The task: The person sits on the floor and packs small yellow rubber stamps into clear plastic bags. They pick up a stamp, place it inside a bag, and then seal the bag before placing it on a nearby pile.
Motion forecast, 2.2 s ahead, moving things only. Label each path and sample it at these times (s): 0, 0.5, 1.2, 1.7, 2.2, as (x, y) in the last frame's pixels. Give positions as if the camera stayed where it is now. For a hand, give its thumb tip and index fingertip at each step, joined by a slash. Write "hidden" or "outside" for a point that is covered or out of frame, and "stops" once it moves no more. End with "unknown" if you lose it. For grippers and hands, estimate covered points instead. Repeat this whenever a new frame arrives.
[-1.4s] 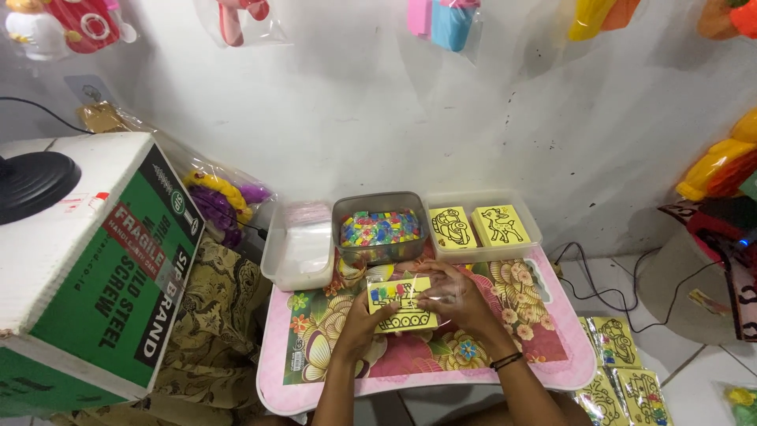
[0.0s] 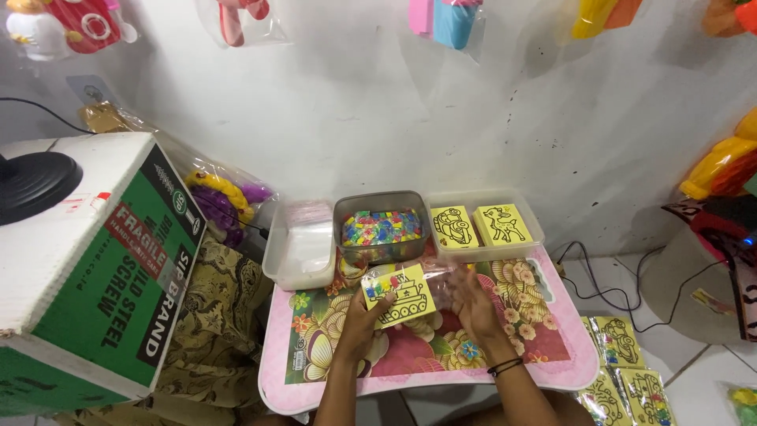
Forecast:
yellow tank picture card in a clear plastic bag: (400, 296) (422, 283) (420, 321) stops
left hand: (394, 296)/(390, 283) (392, 294)/(400, 310) (402, 300)/(387, 268) (402, 300)/(399, 280) (393, 291)/(398, 296)
right hand: (468, 272)/(441, 262) (449, 288)/(472, 255) (434, 296)/(440, 262) (434, 295)/(429, 282) (435, 294)/(433, 293)

